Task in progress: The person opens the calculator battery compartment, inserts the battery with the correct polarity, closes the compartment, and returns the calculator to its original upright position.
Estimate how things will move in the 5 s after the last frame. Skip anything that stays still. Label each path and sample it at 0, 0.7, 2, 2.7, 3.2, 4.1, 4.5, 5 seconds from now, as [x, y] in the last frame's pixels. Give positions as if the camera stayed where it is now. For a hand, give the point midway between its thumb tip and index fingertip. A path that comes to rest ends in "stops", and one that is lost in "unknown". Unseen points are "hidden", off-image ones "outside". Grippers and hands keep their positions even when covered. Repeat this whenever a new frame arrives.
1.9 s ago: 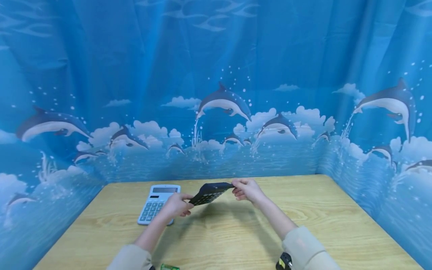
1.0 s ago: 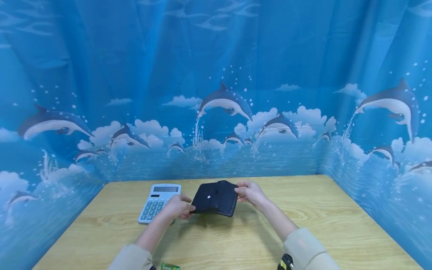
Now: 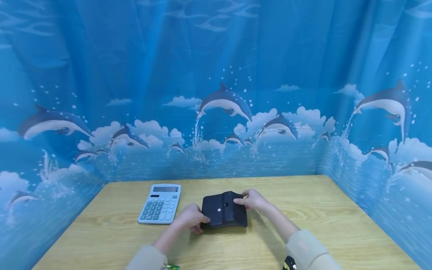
left hand: [205, 221] [204, 222] [204, 222] [214, 224] [215, 226] stops
right hand: [238, 199] [239, 204] [238, 208] [235, 211] [230, 213] stops

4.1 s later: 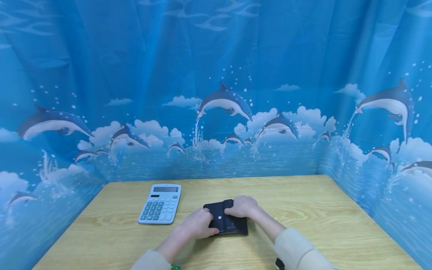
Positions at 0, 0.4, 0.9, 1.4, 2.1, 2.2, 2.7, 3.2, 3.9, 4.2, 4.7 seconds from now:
black battery cover: [230, 213] [230, 213] [231, 213] [232, 213] [239, 203] [241, 204] [259, 205] [271, 204] stops
right hand: [230, 212] [230, 212] [231, 211] [232, 210] [240, 205] [242, 203] [261, 203] [273, 205] stops

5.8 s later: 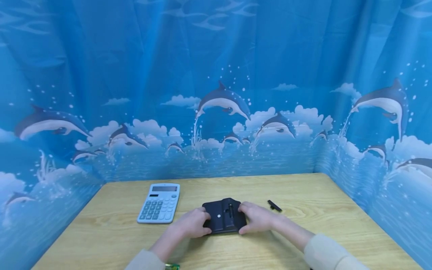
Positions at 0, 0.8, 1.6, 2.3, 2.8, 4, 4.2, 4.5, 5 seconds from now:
green and yellow battery: [171, 266] [171, 266] [178, 265] [196, 225] [215, 203] [231, 205] stops
left hand: [210, 227] [206, 228] [176, 267] [200, 226] [215, 201] [231, 200] stops

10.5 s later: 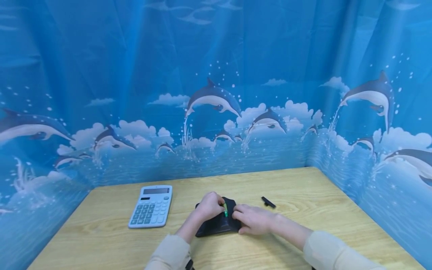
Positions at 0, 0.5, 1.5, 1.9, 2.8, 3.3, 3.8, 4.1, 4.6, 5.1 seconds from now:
left hand: [223, 210] [221, 209] [225, 209] [225, 210] [223, 210] [222, 213] [213, 225] stops
right hand: [236, 227] [236, 226] [236, 224] [236, 224] [236, 224] [235, 222] [249, 206] [264, 198] [268, 201] [269, 204]

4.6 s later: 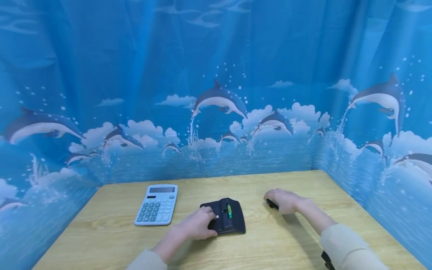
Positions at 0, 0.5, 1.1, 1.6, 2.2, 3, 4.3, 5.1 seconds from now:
black battery cover: [272, 204] [272, 205] [272, 206] [264, 202] [243, 202] [230, 209] stops
right hand: [273, 203] [273, 206] [271, 210] [262, 204] [242, 204] [227, 209] stops

